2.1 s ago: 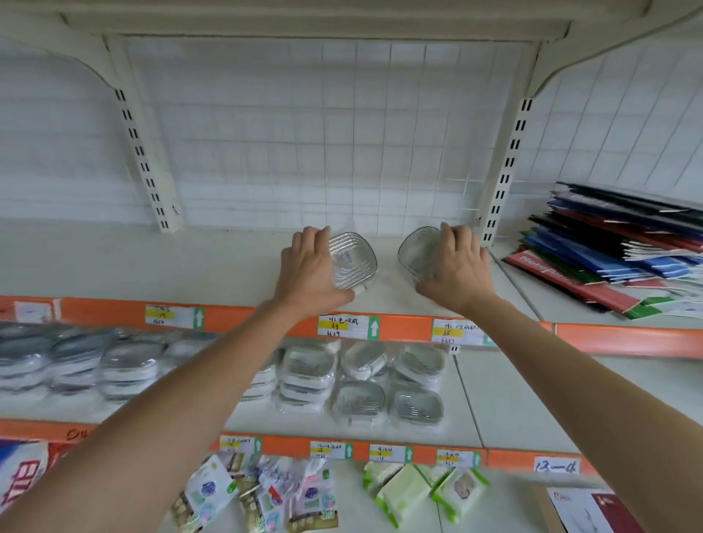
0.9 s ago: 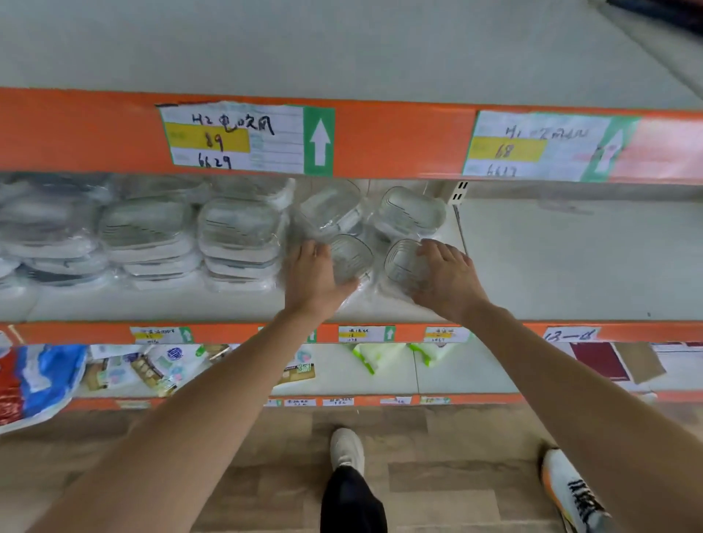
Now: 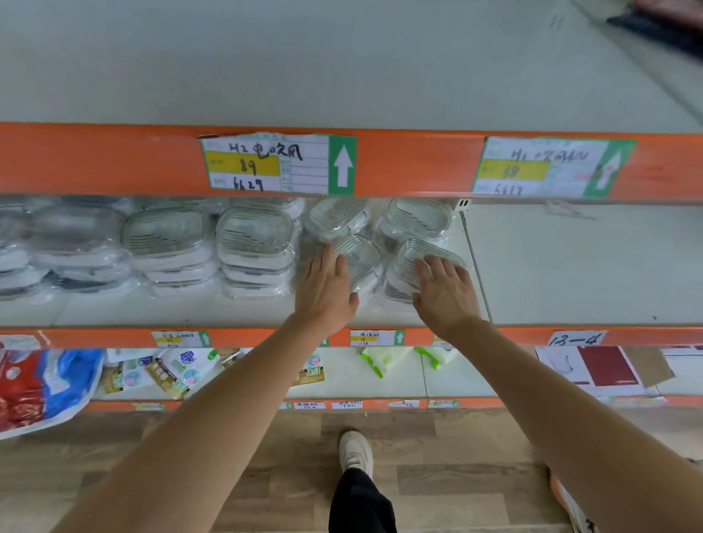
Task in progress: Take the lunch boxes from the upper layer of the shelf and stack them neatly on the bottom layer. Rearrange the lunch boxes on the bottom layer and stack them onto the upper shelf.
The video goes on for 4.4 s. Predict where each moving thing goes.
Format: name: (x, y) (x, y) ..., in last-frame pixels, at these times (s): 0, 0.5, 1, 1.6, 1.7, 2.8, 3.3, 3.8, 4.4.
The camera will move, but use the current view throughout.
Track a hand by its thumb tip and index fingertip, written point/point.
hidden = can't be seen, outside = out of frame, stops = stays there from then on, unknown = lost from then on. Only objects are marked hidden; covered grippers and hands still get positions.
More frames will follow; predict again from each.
left hand: (357, 286)/(342, 251) (194, 468)/(191, 429) unknown
right hand: (414, 287)/(416, 254) (306, 470)/(312, 410) unknown

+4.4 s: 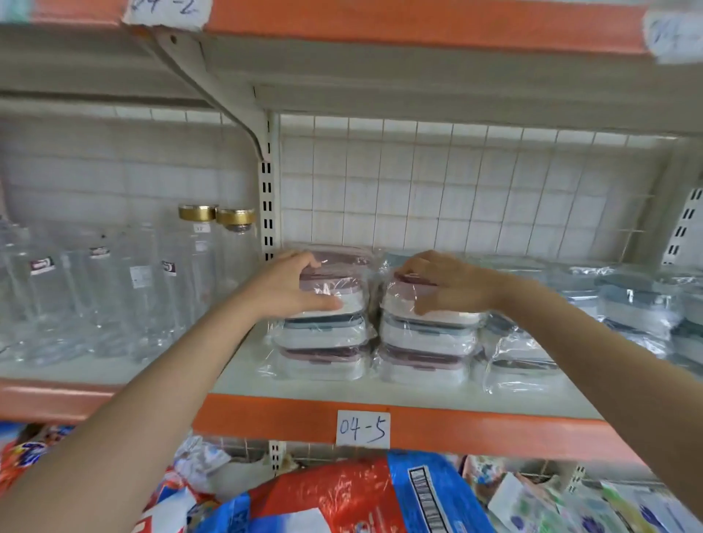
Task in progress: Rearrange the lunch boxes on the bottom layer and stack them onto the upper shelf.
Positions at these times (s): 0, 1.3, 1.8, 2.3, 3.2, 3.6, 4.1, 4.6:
pink-lidded lunch box: (323, 293) (276, 272) (271, 255) (316, 309) (330, 323) (310, 316) stops
pink-lidded lunch box: (431, 300) (422, 243) (422, 243) (422, 243) (421, 237) (377, 218) (331, 236) (327, 235)
blue-lidded lunch box: (321, 332) (319, 326) (411, 276) (427, 293) stops
left hand: (344, 303)/(325, 263) (292, 295)/(268, 241) (288, 282)/(260, 226) (328, 332)/(314, 275) (340, 371)/(328, 291) (331, 358)/(332, 281) (317, 358)/(318, 280) (307, 353)/(311, 281)
right hand: (404, 309)/(391, 273) (324, 344)/(327, 292) (409, 299)/(407, 254) (414, 305)/(411, 272) (406, 247)/(420, 220) (382, 217)/(389, 200) (338, 247)/(343, 223) (346, 269)/(342, 221)

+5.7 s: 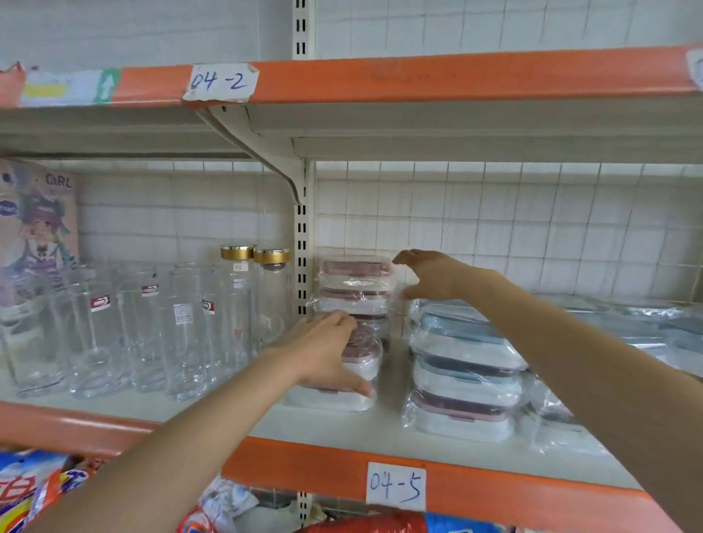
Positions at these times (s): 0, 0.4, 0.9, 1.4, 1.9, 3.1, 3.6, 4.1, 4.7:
blue-lidded lunch box: (468, 339) (468, 340) (583, 303) (599, 304) stops
blue-lidded lunch box: (466, 380) (466, 380) (466, 370) (417, 331) (352, 317) (429, 325) (372, 326) (302, 297) (323, 283)
pink-lidded lunch box: (460, 415) (460, 415) (460, 415) (460, 415) (460, 415) (460, 415) (460, 415) (423, 329) (333, 330)
blue-lidded lunch box: (439, 310) (439, 310) (439, 310) (439, 310) (449, 302) (597, 259) (592, 265) stops
pink-lidded lunch box: hidden hidden hidden (465, 342) (465, 342) (465, 342) (465, 342) (455, 341) (446, 341)
left hand: (378, 391)/(358, 319) (452, 369)/(424, 310) (494, 380)/(465, 317) (440, 358)/(419, 294) (372, 344)/(349, 291) (452, 353)/(427, 287) (396, 352)/(367, 290) (319, 315)/(293, 266) (342, 302)/(317, 252)
right hand: (396, 294)/(392, 259) (471, 366)/(461, 316) (576, 323)/(575, 280) (488, 300)/(479, 264) (455, 316)/(459, 293) (575, 268)/(598, 239) (459, 373)/(458, 338) (411, 350)/(417, 291) (417, 335)/(416, 302)

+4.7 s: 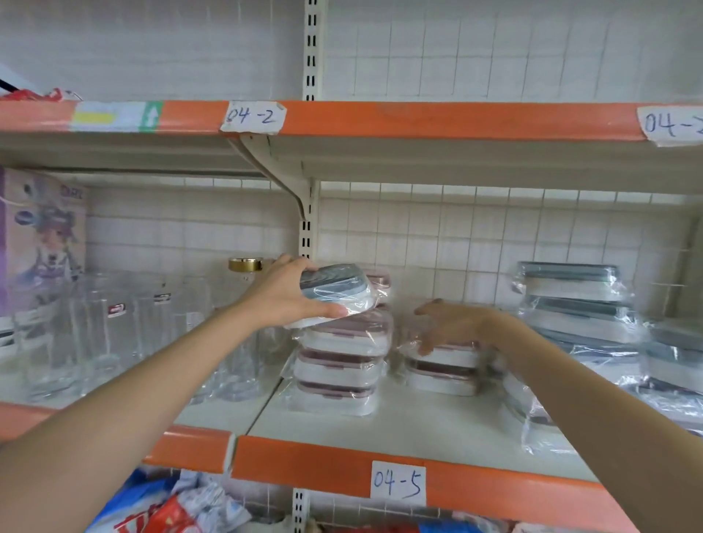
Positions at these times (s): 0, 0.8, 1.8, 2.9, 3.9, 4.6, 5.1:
blue-lidded lunch box: (579, 320) (579, 320) (579, 320) (579, 320) (565, 310) (451, 346) (452, 350)
blue-lidded lunch box: (331, 293) (315, 285) (359, 300) (455, 408) (444, 419) stops
blue-lidded lunch box: (571, 281) (571, 281) (571, 281) (507, 293) (456, 378) (449, 386) (449, 386)
pink-lidded lunch box: (442, 349) (457, 321) (331, 304) stops
blue-lidded lunch box: (588, 359) (588, 359) (588, 359) (588, 359) (588, 359) (588, 359) (597, 349)
left hand: (348, 311)/(324, 265) (335, 298)/(306, 259) (377, 323)/(354, 264) (480, 395)/(433, 326) (479, 403)/(453, 332) (482, 366)/(456, 308) (477, 376)/(465, 321)
right hand: (415, 344)/(414, 314) (424, 315)/(439, 289) (413, 303)/(404, 267) (504, 318)/(497, 269) (566, 318)/(569, 294) (560, 347)/(549, 308) (580, 362)/(571, 314)

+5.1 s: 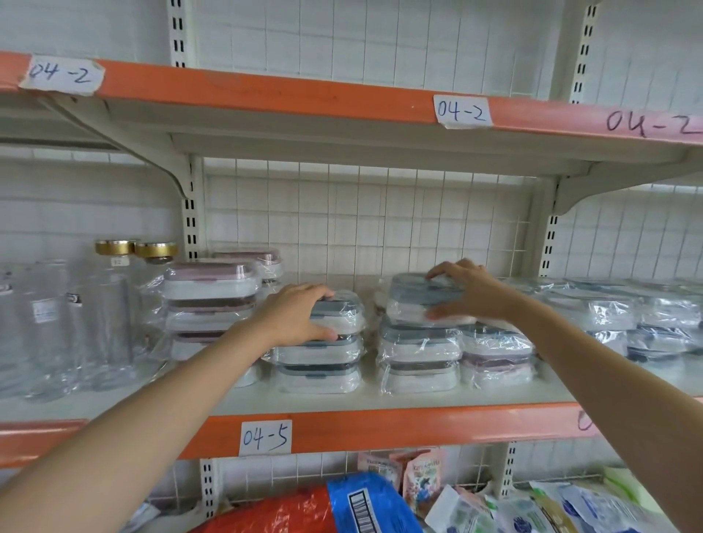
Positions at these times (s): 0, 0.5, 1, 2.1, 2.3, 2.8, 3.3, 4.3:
blue-lidded lunch box: (428, 300) (319, 282) (327, 282) (328, 284) (331, 280) (321, 284) stops
left hand: (341, 335)/(337, 288) (336, 304)/(311, 232) (354, 308)/(345, 251) (362, 304)/(340, 262) (347, 255)/(330, 274) (350, 286)/(331, 281) (386, 292)/(370, 272) (367, 302)/(350, 270)
right hand: (424, 314)/(423, 275) (323, 291)/(326, 261) (411, 273)/(396, 261) (409, 285)/(392, 275) (400, 297)/(389, 276) (396, 311)/(392, 283) (399, 300)/(391, 275) (397, 285)/(383, 278)

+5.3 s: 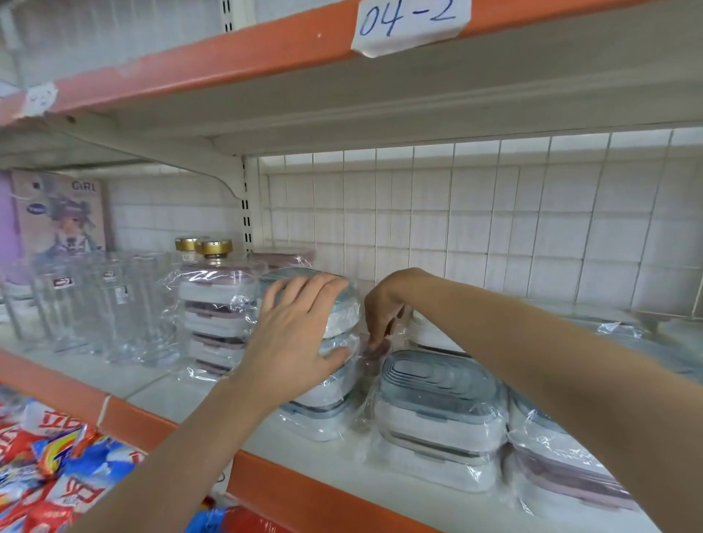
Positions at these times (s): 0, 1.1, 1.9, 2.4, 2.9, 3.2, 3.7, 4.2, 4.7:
blue-lidded lunch box: (335, 349) (335, 349) (314, 344) (329, 335) (355, 313) (355, 308) (348, 304) stops
blue-lidded lunch box: (319, 418) (319, 418) (318, 415) (334, 398) (374, 366) (382, 363) hidden hidden hidden
blue-lidded lunch box: (326, 387) (326, 387) (319, 383) (333, 370) (363, 340) (364, 335) (361, 334) stops
pink-lidded lunch box: (379, 354) (378, 343) (384, 259) (423, 246) (456, 256) (430, 255) (310, 342) (295, 392) (296, 393)
blue-lidded lunch box: (311, 301) (311, 301) (310, 301) (324, 295) (350, 279) (352, 277) (346, 276) stops
blue-lidded lunch box: (442, 400) (442, 400) (442, 400) (442, 400) (442, 400) (442, 400) (442, 400) (440, 394) (439, 364)
left hand: (353, 348)/(344, 281) (351, 345)/(344, 283) (345, 390)/(293, 294) (354, 379)/(306, 285) (381, 343)/(341, 279) (383, 345)/(347, 279) (253, 327)/(251, 326) (323, 405)/(328, 379) (339, 358)/(341, 357)
right hand: (368, 353)/(385, 341) (362, 342)/(375, 332) (390, 270)/(403, 250) (421, 253)/(445, 234) (450, 273)/(485, 248) (436, 269)/(463, 244) (326, 348)/(334, 319) (398, 397)/(409, 351) (413, 395)/(430, 332)

